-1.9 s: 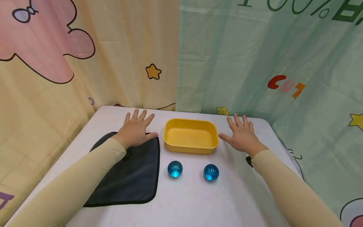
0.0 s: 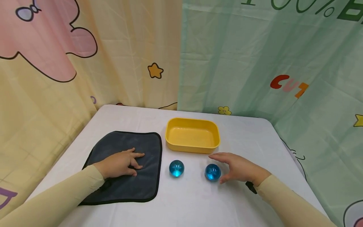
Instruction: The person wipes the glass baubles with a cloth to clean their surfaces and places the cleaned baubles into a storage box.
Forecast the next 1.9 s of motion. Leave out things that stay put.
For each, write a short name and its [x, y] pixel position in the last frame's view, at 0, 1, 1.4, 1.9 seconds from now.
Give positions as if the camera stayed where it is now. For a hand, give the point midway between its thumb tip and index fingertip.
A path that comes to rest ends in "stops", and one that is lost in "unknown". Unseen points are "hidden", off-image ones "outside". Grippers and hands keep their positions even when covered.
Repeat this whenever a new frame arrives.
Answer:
dark grey and pink cloth: [126, 168] [126, 162] [133, 148] [154, 133]
blue glass bauble: [213, 173] [211, 172] [213, 171] [212, 144]
left hand: [137, 175] [131, 148] [134, 127] [154, 114]
right hand: [212, 170] [211, 174] [212, 173] [209, 147]

